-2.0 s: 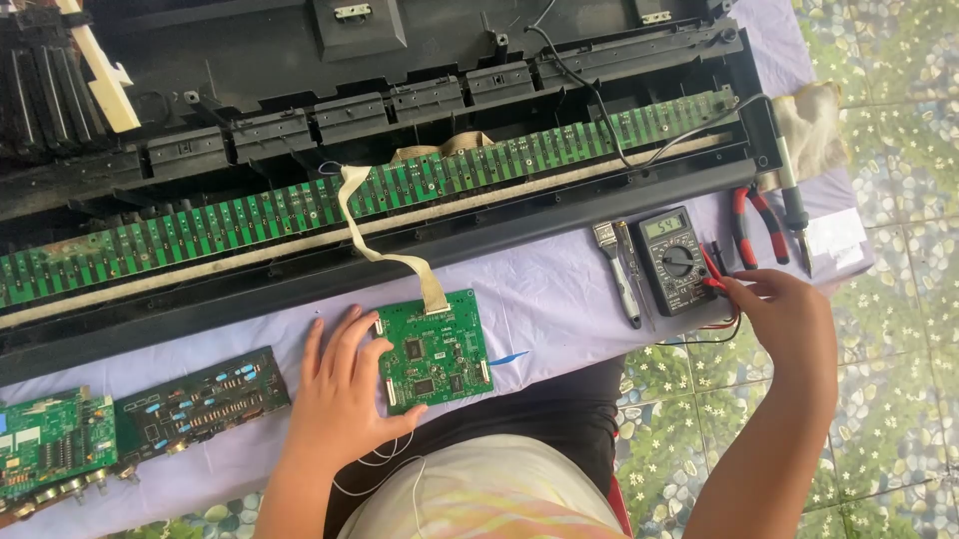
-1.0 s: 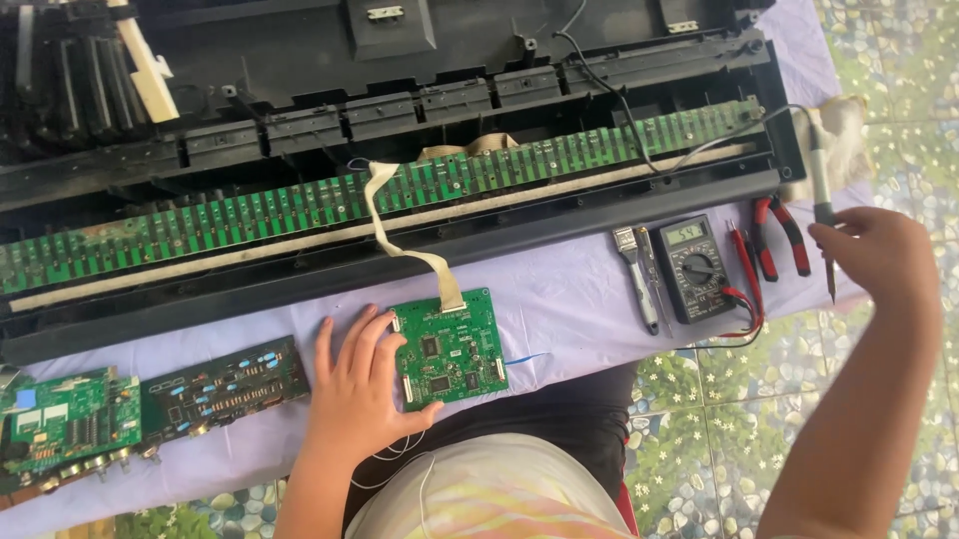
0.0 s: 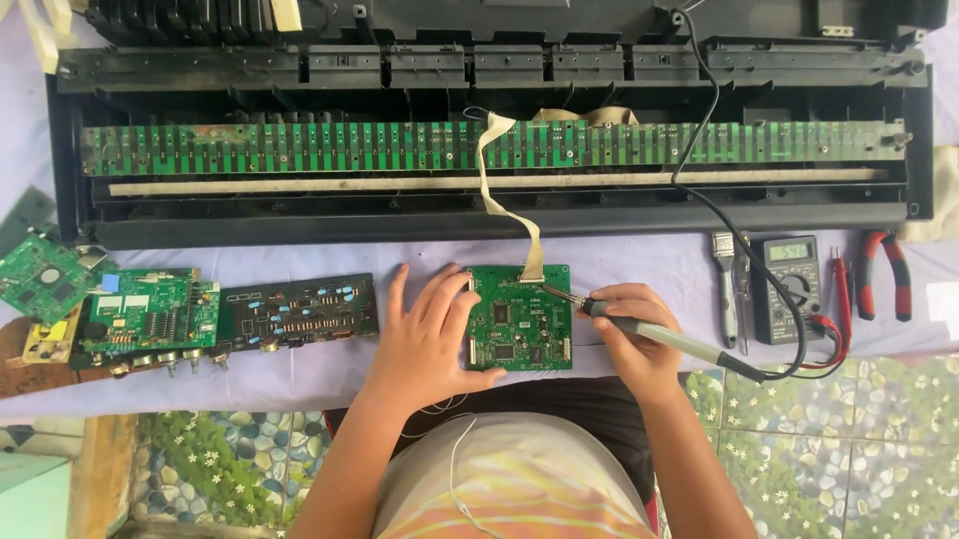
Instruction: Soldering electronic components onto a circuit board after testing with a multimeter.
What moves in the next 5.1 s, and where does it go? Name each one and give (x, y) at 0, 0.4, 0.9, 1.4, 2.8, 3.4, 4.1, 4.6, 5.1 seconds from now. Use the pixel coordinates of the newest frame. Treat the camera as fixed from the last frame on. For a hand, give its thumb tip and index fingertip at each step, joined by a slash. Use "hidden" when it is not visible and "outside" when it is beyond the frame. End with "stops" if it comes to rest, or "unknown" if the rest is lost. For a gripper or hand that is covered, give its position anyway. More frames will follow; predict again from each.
right hand: (587, 315)/(600, 314) (581, 322)/(590, 319) (573, 319)/(581, 319) (579, 316)/(587, 317) (583, 314)/(590, 316) (587, 312)/(595, 317) (586, 309)/(596, 315) stops

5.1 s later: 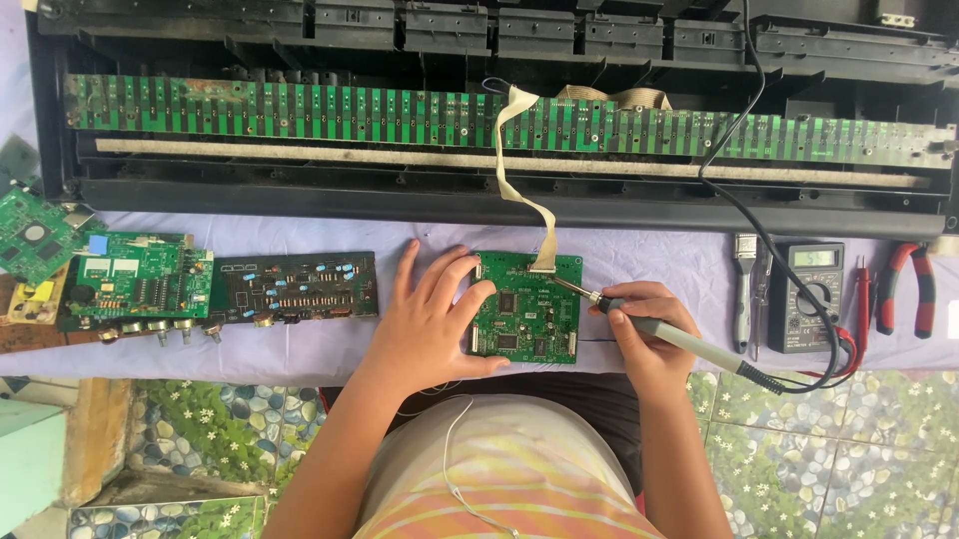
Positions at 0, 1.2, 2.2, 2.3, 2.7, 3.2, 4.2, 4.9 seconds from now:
grey soldering iron: (662, 331) (670, 329) (671, 326) (674, 325) (675, 318) (675, 317) (663, 315) (692, 316)
left hand: (500, 357)/(489, 289) (510, 365)/(488, 302) (512, 368)/(485, 304) (510, 369)/(487, 303) (505, 328)/(502, 296) (499, 313)/(498, 296) (497, 308)/(509, 295) (496, 310)/(511, 313)
right hand: (609, 306)/(617, 313) (611, 309)/(621, 317) (628, 304)/(629, 309) (631, 303)/(630, 309) (626, 297)/(629, 305) (621, 296)/(626, 306) (614, 297)/(621, 302) (649, 287)/(655, 298)

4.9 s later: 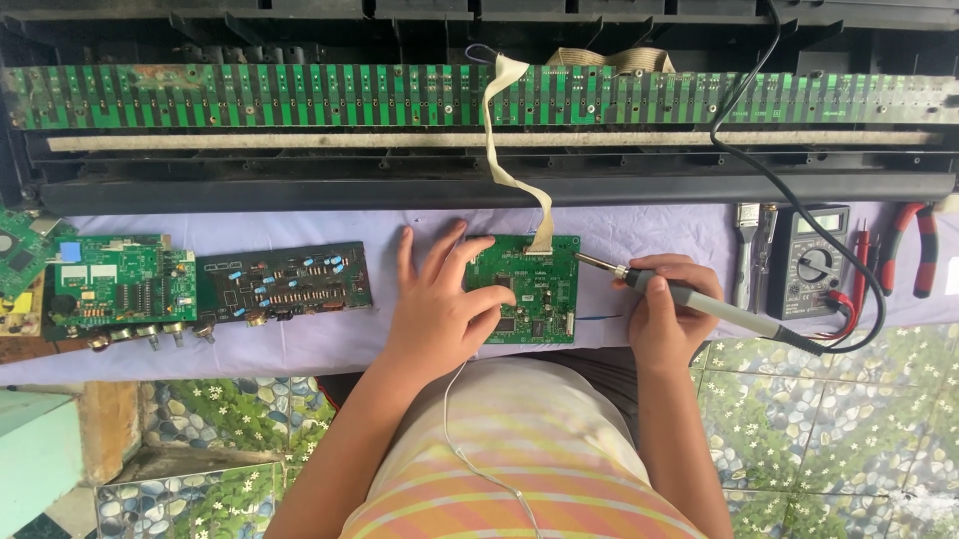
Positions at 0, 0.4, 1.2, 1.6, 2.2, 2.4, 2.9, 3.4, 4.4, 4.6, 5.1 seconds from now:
grey soldering iron: (692, 299) (696, 300) (653, 309) (654, 310) (689, 308) (691, 316) (684, 321) stops
left hand: (492, 297)/(508, 300) (495, 294)/(508, 255) (497, 288)/(503, 246) (496, 288)/(503, 248) (497, 289)/(503, 250) (498, 289)/(505, 251) (497, 290)/(504, 254) (496, 294)/(500, 260) stops
right hand: (648, 271)/(654, 280) (662, 274)/(668, 280) (595, 297)/(603, 291) (598, 292)/(602, 289) (652, 286)/(650, 288) (657, 297)/(657, 298) (644, 301)/(644, 305) stops

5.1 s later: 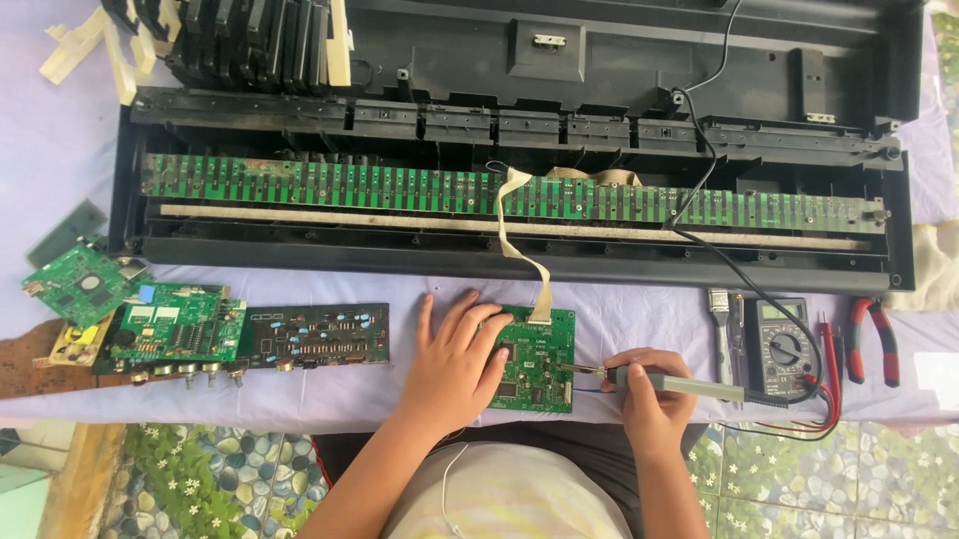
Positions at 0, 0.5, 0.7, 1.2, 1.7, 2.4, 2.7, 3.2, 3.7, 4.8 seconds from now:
grey soldering iron: (670, 385) (669, 386) (667, 386) (670, 385) (669, 382) (667, 382) (669, 385) (664, 385) (668, 378) (592, 299)
right hand: (632, 365)/(631, 367) (630, 367)/(630, 368) (630, 369)/(631, 369) (633, 367)/(634, 368) (632, 366)/(631, 368) (629, 365)/(629, 367) (634, 367)/(634, 367) (631, 367)/(632, 367) (638, 362)/(638, 360) (555, 343)/(558, 340)

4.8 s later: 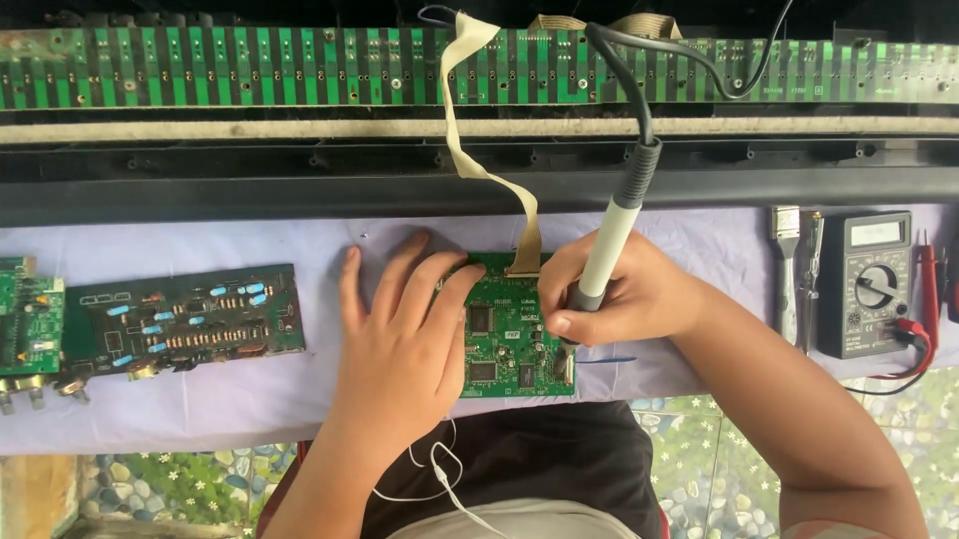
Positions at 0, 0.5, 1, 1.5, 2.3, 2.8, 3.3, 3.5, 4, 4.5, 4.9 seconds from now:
grey soldering iron: (605, 252) (605, 252) (603, 252) (603, 255) (602, 240) (613, 244) (611, 243) (608, 249) (628, 241) stops
left hand: (452, 310)/(476, 273) (453, 313)/(476, 276) (453, 311)/(476, 274) (453, 313)/(476, 276) (497, 418)/(477, 286) (504, 397)/(473, 279) stops
right hand: (547, 326)/(552, 319) (547, 328)/(553, 324) (545, 336)/(544, 323) (550, 335)/(544, 323) (552, 331)/(541, 306) (556, 329)/(549, 313) (553, 325)/(545, 306) (551, 328)/(543, 310) (560, 315)/(552, 294) stops

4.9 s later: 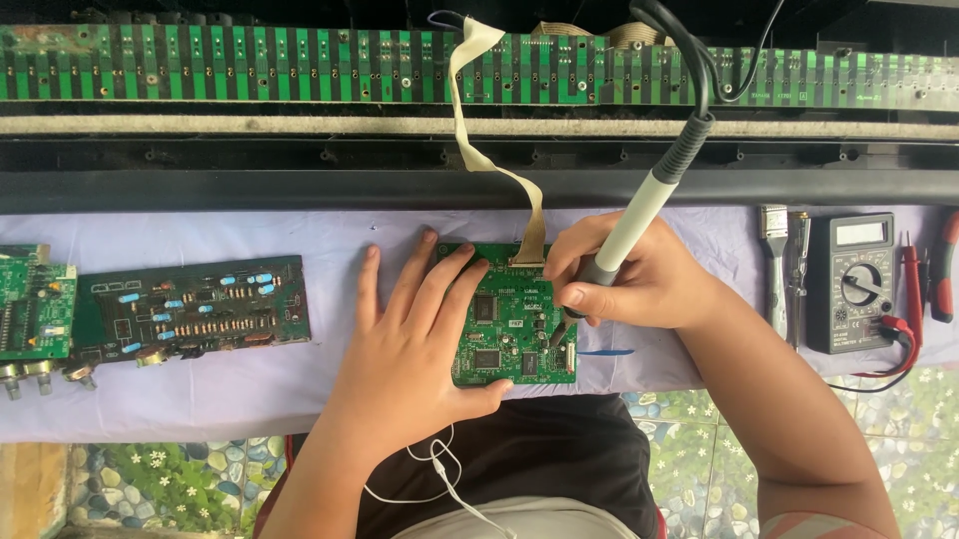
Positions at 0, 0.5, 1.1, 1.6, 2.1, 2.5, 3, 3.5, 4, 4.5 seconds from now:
grey soldering iron: (631, 226) (633, 235) (635, 240) (618, 232) (602, 232) (610, 233) (611, 228) (637, 216) (631, 226) (614, 238)
right hand: (562, 296)/(554, 278) (564, 305)/(558, 285) (564, 310)/(562, 303) (559, 308)/(558, 306) (558, 316)/(549, 305) (562, 318)/(553, 304) (557, 303)/(556, 302) (566, 285)/(570, 287) (559, 294)/(570, 302) (554, 312)/(557, 316)

